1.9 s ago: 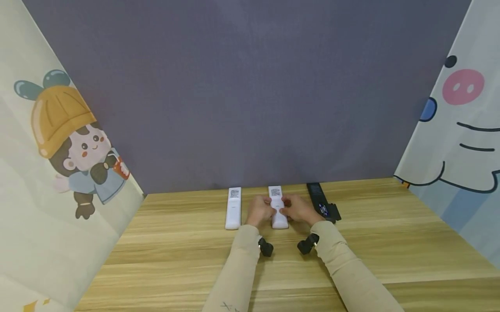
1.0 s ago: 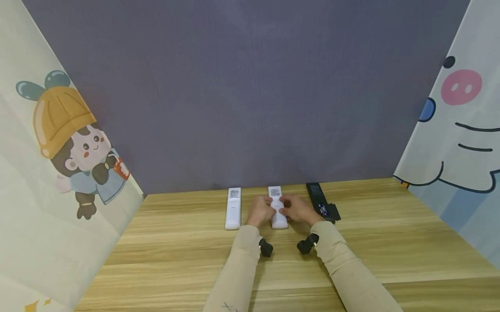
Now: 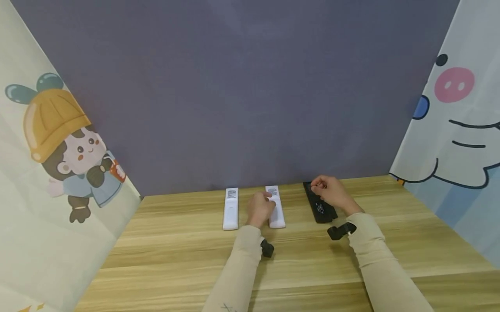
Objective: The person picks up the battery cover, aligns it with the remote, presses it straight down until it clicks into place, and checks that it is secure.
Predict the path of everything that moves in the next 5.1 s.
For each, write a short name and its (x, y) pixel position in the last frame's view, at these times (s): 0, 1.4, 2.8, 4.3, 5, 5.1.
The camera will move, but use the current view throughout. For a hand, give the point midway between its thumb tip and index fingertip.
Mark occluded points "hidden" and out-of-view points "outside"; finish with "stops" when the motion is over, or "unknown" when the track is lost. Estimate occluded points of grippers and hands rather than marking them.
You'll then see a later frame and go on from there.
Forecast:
left hand: (275, 201) (317, 202) (320, 200) (314, 197) stops
right hand: (315, 189) (334, 207) (337, 208) (337, 205) (336, 198) (335, 197)

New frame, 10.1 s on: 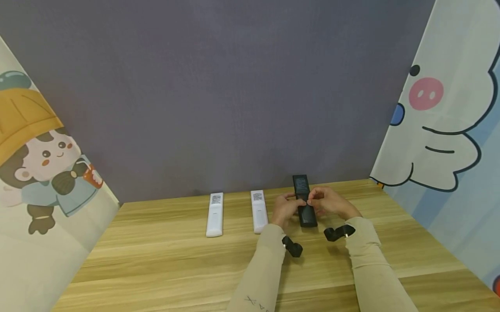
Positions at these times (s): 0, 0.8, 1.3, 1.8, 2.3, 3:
left hand: (304, 198) (304, 200) (305, 201) (306, 207) (307, 213) (304, 211)

